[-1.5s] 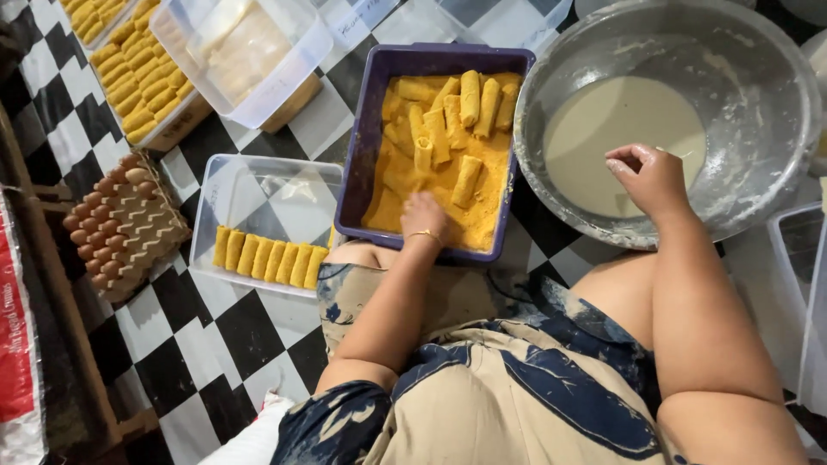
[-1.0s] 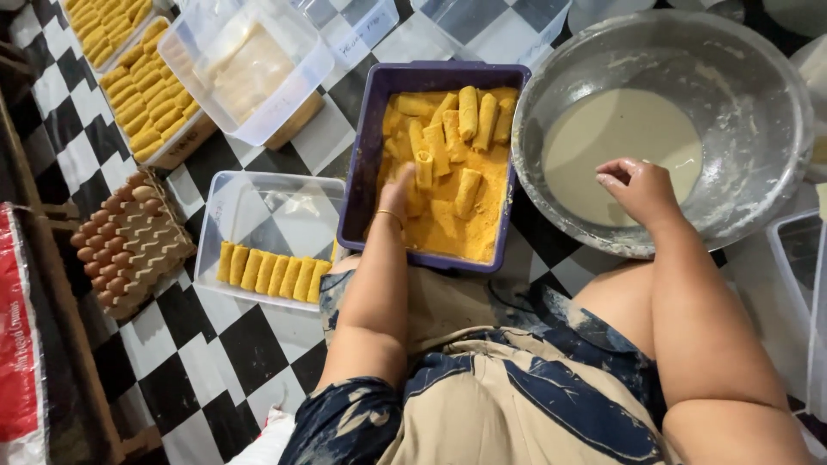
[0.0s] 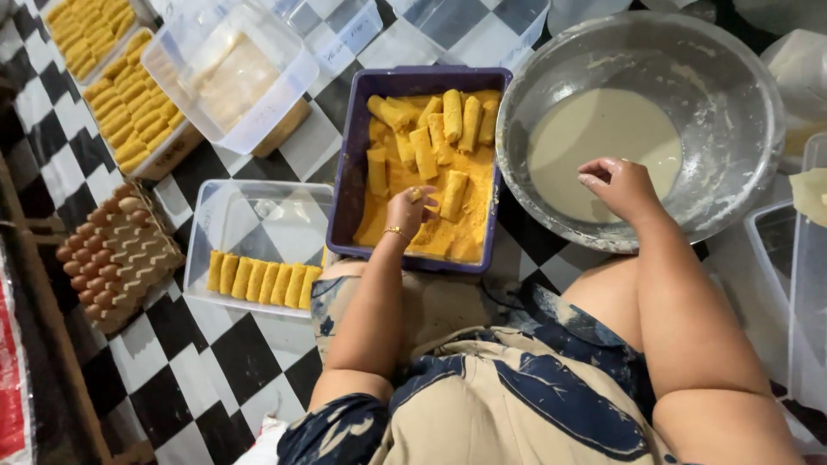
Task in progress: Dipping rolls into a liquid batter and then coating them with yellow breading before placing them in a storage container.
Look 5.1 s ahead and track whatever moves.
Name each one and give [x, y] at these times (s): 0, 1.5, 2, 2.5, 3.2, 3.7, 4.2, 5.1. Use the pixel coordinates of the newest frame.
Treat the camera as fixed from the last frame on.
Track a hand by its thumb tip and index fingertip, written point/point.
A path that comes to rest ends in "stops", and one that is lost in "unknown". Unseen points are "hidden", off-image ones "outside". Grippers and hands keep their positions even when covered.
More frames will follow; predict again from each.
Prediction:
left hand: [422, 195]/[432, 188] [425, 222]/[413, 206] [425, 214]/[413, 209] [418, 210]/[406, 206] [431, 215]/[425, 213] [430, 216]/[423, 213] [459, 216]/[456, 202] [458, 230]/[447, 231]

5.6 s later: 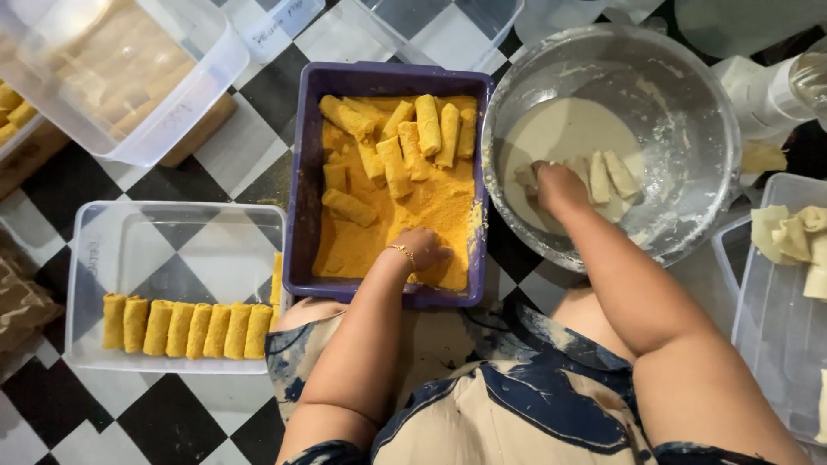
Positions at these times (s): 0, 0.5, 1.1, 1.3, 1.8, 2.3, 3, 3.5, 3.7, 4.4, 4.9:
filled pastry roll: [531, 183] [573, 166] [492, 210] [439, 238] [442, 231] [446, 226] [387, 115] stops
filled pastry roll: hidden hidden [580, 178] [580, 178] [571, 167] [578, 152] [594, 155] [442, 241] [438, 235] [439, 224] [448, 226]
filled pastry roll: [600, 177] [600, 177] [600, 177] [600, 177] [600, 177] [600, 177] [600, 177] [600, 177] [596, 176] [587, 172] [633, 152]
left hand: [450, 255]/[432, 252] [451, 236]/[440, 222] [435, 232]/[427, 241] [442, 219]/[433, 228] [434, 207]/[415, 210] [445, 247]/[442, 221] [451, 252]/[441, 224] [420, 216]/[430, 223] [443, 243]/[435, 232] [439, 234]/[429, 222] [449, 239]/[442, 223]
right hand: [536, 191]/[536, 171] [556, 154]/[560, 146] [500, 229]/[488, 200] [491, 193]/[482, 189] [572, 179]/[582, 159] [567, 144]/[586, 138] [617, 130]/[592, 135] [477, 205]/[467, 197] [545, 152]/[540, 145] [585, 175]/[605, 166] [621, 138]/[636, 126]

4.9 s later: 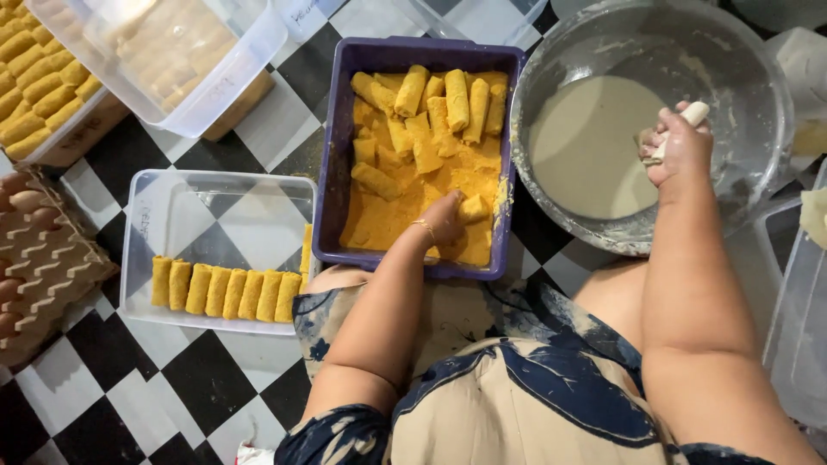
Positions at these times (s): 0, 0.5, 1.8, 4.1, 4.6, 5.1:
filled pastry roll: [472, 209] [408, 150] hidden hidden hidden hidden
filled pastry roll: [677, 132] [481, 220] [390, 153] hidden hidden hidden
filled pastry roll: [660, 152] [660, 152] [690, 133] [479, 217] [459, 161] [418, 123]
left hand: [472, 223]/[465, 205] [460, 198]/[448, 219] [436, 178]/[413, 169] [482, 187]/[465, 183] [470, 170]/[448, 145] [398, 148]/[373, 138]
right hand: [665, 117]/[684, 104] [499, 210]/[494, 203] [678, 121]/[694, 112] unknown

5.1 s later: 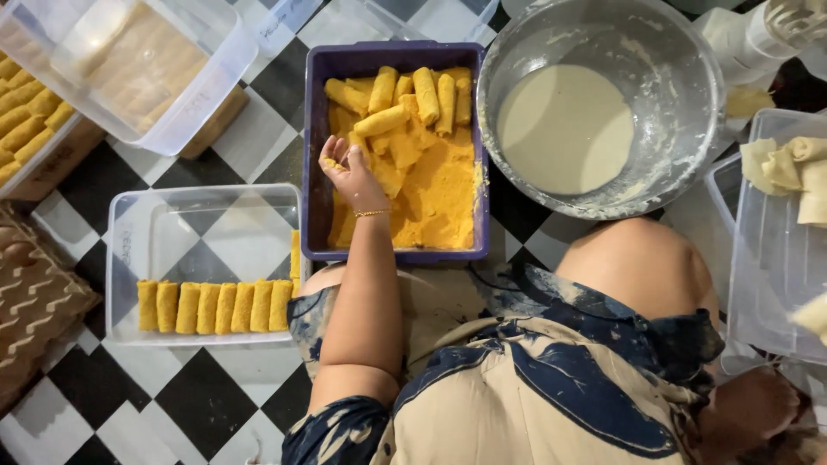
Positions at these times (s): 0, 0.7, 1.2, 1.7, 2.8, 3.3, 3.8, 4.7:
filled pastry roll: hidden [563, 168] [548, 167] [574, 125] [437, 195] [428, 149] [407, 119] [407, 119]
filled pastry roll: hidden [578, 161] hidden hidden [556, 143] [589, 122] [452, 215] [425, 215]
left hand: [356, 143]/[330, 136] [384, 146]/[367, 136] [401, 147]/[392, 136] [443, 223]/[425, 201] [439, 167]/[423, 168] [434, 175]/[417, 159] [436, 179]/[440, 207] [447, 215]/[432, 197]

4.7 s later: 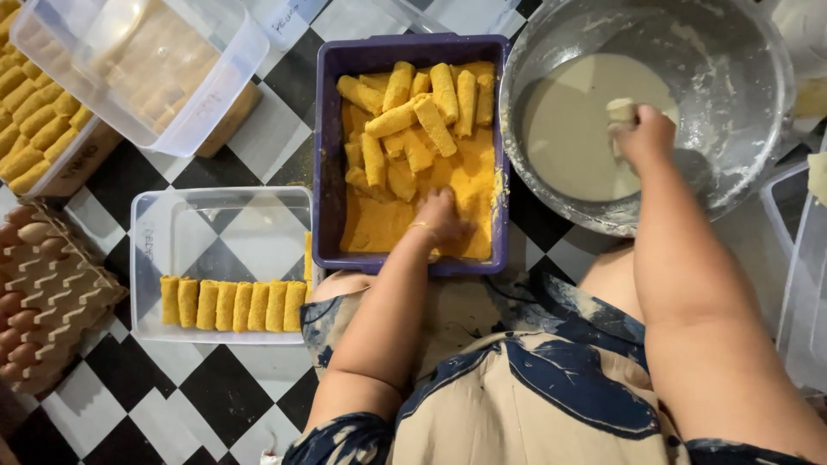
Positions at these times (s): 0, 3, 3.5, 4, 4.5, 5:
filled pastry roll: [448, 217] [375, 109] stops
filled pastry roll: [622, 127] [442, 193] [388, 156] [356, 134] [345, 137] [345, 137]
filled pastry roll: hidden hidden [627, 116] [637, 114] [644, 107] [630, 93]
left hand: [470, 220]/[455, 201] [456, 206]/[436, 196] [412, 162]/[381, 155] [389, 155]/[339, 133] [466, 191]/[467, 177] [457, 231]/[437, 219]

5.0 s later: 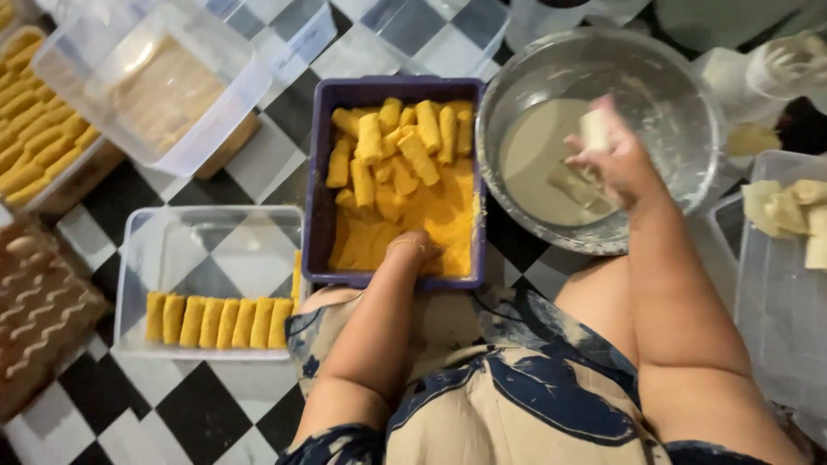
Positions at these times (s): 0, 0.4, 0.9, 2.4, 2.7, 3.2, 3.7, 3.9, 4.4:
filled pastry roll: [596, 132] [436, 234] [455, 236] [389, 123] stops
filled pastry roll: [585, 170] [581, 169] [576, 168] [483, 204] [454, 222] [456, 224] [446, 207] [363, 176] [344, 179]
filled pastry roll: [574, 187] [574, 187] [574, 187] [574, 187] [574, 187] [554, 196] [580, 163] [597, 181] [585, 179]
left hand: [442, 256]/[423, 244] [445, 242]/[430, 232] [444, 199]/[440, 210] [435, 223]/[445, 237] [456, 222]/[438, 218] [447, 202]/[435, 205] [445, 223]/[437, 213] [368, 196]/[347, 183] [451, 256]/[433, 237]
right hand: [577, 161]/[604, 111] [525, 159]/[521, 152] [579, 180]/[585, 159] [494, 204]/[487, 190] [543, 153]/[539, 148] [562, 197]/[563, 181] [587, 161]/[588, 149] [595, 160]/[601, 166] [576, 165]/[590, 144]

